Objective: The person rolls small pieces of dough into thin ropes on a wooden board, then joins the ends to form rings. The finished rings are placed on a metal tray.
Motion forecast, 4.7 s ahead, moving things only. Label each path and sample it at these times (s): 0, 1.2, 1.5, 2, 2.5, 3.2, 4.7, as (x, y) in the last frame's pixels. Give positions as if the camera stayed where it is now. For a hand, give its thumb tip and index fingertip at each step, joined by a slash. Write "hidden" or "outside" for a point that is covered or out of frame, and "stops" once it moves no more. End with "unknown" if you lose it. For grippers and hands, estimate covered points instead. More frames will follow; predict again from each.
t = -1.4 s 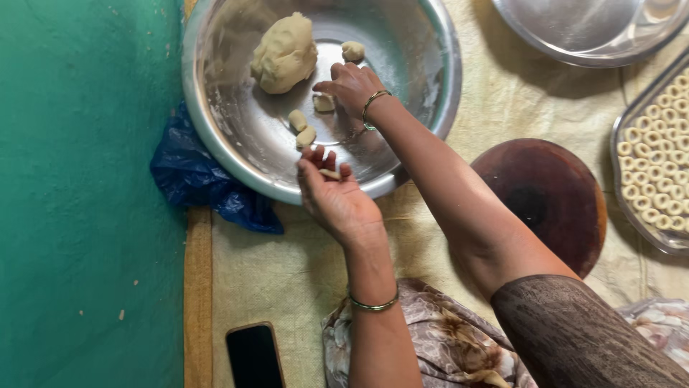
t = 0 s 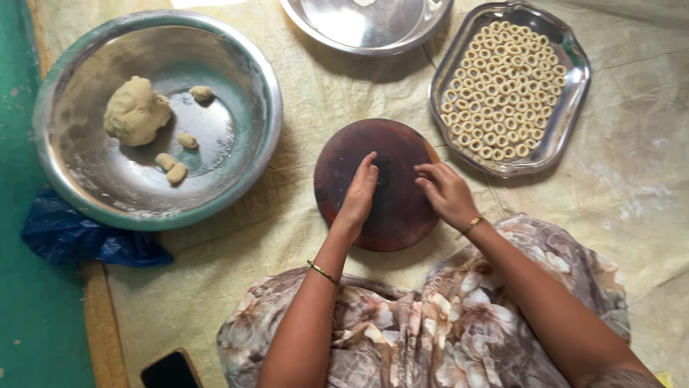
left hand: (372, 168)/(374, 156) (338, 166)/(342, 164) stops
right hand: (420, 181)/(419, 169) (369, 155)/(376, 119) (365, 164)/(375, 127) (363, 233)/(362, 194) (359, 138)/(366, 102) (357, 227)/(356, 185) (370, 131)/(379, 95)

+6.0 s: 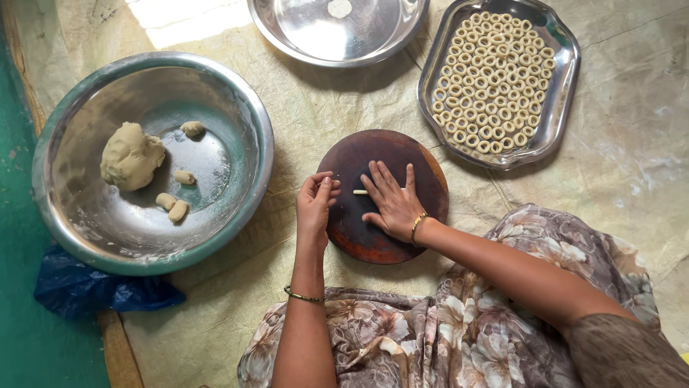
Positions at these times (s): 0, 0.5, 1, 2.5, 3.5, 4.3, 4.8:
small dough piece (rope): (368, 192) (392, 223) (380, 191) (383, 208) (392, 202) (395, 201) (395, 206)
left hand: (328, 179)/(333, 175) (330, 179)/(335, 175) (327, 177)/(332, 175) (326, 177)/(330, 173) (379, 210)/(373, 202) (392, 209)/(391, 200) (388, 207)/(395, 201)
right hand: (363, 218)/(364, 176) (385, 287)/(380, 241) (374, 214)/(378, 172) (358, 273)/(351, 229) (408, 207)/(408, 199) (397, 210)/(407, 196) (404, 202)/(402, 198)

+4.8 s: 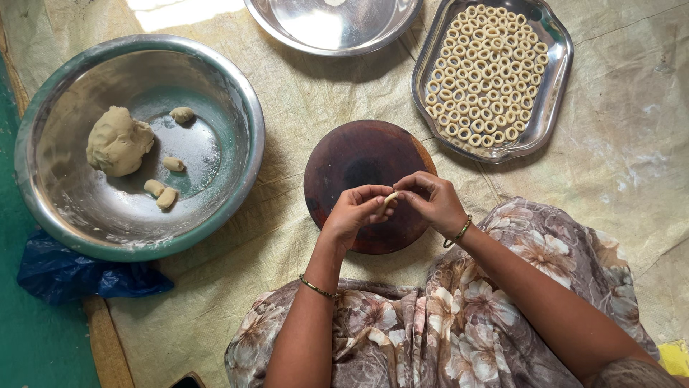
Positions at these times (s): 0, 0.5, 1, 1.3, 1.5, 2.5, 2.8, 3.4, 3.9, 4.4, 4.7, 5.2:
small dough piece (rope): (391, 198) (377, 191) (358, 193) hidden hidden hidden hidden (367, 183) (371, 179) (375, 183) (362, 194) (365, 203)
left hand: (384, 199)/(391, 193) (379, 189)/(389, 174) (321, 178)/(360, 162) (309, 176)/(348, 145) (319, 178)/(358, 147) (315, 180)/(363, 150) (316, 177)/(364, 152) (366, 179)/(360, 170) (356, 177)/(362, 167) (363, 186)/(362, 183) (342, 190)/(332, 179) (318, 169)/(318, 162)
right hand: (400, 195)/(397, 190) (418, 165)/(408, 158) (381, 145)/(389, 110) (337, 221)/(344, 170) (351, 203)/(360, 155) (337, 205)/(351, 154) (352, 188)/(358, 146) (387, 203)/(385, 187) (392, 188)/(391, 179) (391, 184)/(391, 178) (384, 192)/(386, 172) (354, 254)/(361, 209)

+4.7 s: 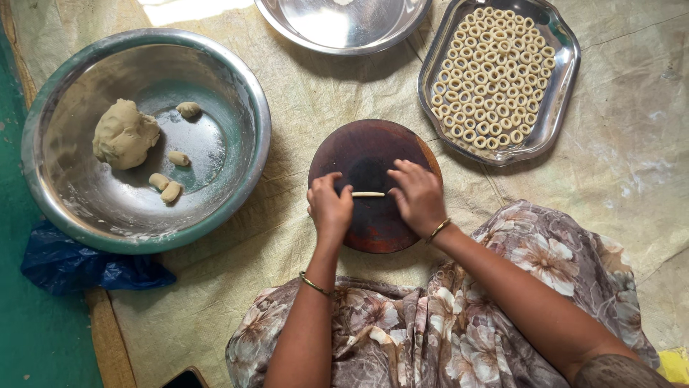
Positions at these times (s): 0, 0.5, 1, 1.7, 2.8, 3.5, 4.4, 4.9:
small dough piece (rope): (368, 194) (371, 203) (365, 187) (365, 180) (370, 177) (372, 177) (370, 205) (368, 191)
left hand: (348, 189)/(338, 178) (325, 167)/(325, 160) (326, 165)/(314, 156) (328, 165)/(312, 155) (326, 164)/(311, 155) (325, 163)/(312, 154) stops
right hand: (390, 192)/(392, 173) (358, 254)/(367, 209) (353, 218)/(360, 176) (362, 204)/(371, 164) (356, 213)/(361, 170) (343, 208)/(351, 165) (346, 259)/(347, 212) (350, 223)/(359, 179)

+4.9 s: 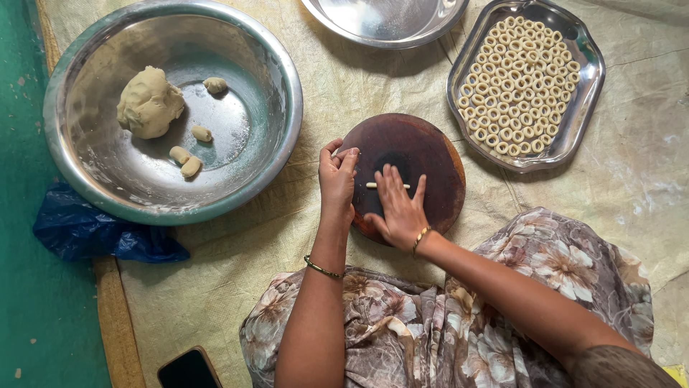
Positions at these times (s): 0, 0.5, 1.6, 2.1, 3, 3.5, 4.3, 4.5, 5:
small dough piece (rope): (388, 185) (390, 206) (396, 191) (391, 200) (385, 199) (391, 208) (390, 204) (392, 212) (392, 184)
right hand: (367, 215)/(380, 173) (372, 267)/(378, 219) (358, 223)/(368, 176) (374, 254)/(381, 208) (381, 232)/(392, 189) (385, 266)/(390, 220) (386, 250)/(392, 206) (390, 269)/(394, 224) (360, 223)/(367, 178)

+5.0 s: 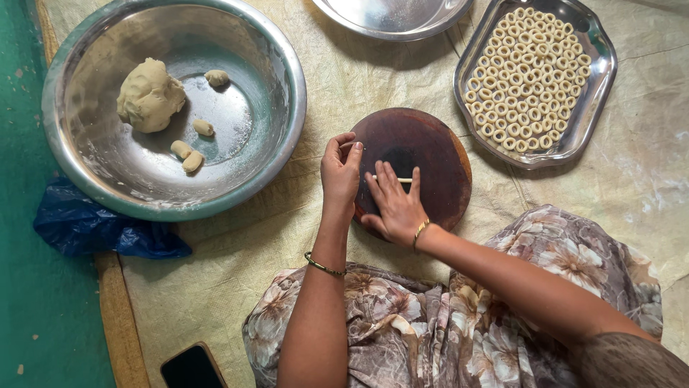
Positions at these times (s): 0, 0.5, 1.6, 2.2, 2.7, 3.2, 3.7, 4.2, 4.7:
small dough piece (rope): (396, 179) (401, 181) (396, 190) (401, 191) (416, 181) (419, 173) (419, 180) stops
left hand: (358, 144)/(356, 137) (359, 144)/(357, 136) (363, 150)/(357, 140) (377, 185)/(378, 186) (401, 187)/(399, 182) (403, 169)/(406, 159) (407, 167)/(409, 158) (410, 167)/(412, 163) (417, 175)/(417, 172)
right hand: (363, 217)/(371, 172) (365, 217)/(376, 173) (398, 208)/(405, 171) (419, 194)/(422, 190) (436, 181)/(434, 172) (449, 173)/(443, 162) (436, 168)/(434, 160) (424, 176)/(425, 171) (423, 180)/(427, 166)

